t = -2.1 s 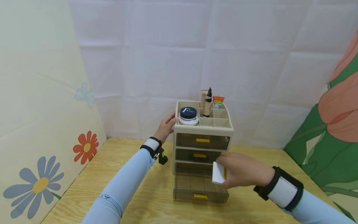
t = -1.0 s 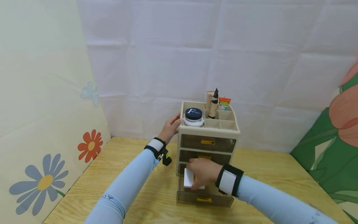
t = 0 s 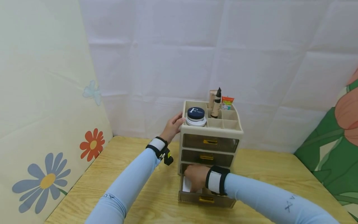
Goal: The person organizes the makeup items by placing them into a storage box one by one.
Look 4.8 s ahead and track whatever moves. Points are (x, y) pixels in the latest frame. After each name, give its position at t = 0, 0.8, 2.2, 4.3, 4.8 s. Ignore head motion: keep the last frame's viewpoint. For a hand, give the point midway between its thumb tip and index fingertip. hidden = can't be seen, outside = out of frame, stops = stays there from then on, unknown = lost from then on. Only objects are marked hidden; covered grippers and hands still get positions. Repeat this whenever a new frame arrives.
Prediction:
right hand: (198, 188) (196, 187) (244, 163) unknown

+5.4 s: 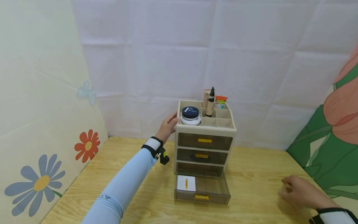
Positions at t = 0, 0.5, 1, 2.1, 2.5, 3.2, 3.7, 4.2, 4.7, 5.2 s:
clear pink eyeshadow palette: (291, 198) (263, 179) (234, 174) (211, 180) (209, 185) (208, 187) (208, 188) (212, 185) stops
right hand: (288, 189) (258, 173) (230, 170) (209, 179) (208, 184) (210, 189) (208, 188) (208, 179) (207, 197) (209, 199)

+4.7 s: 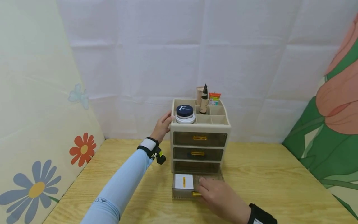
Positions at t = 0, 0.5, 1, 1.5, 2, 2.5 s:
translucent brown drawer with yellow handle: (199, 187) (199, 186) (199, 186) (199, 180) (197, 172) hidden
right hand: (204, 194) (206, 196) (207, 196) (206, 188) (204, 177) unknown

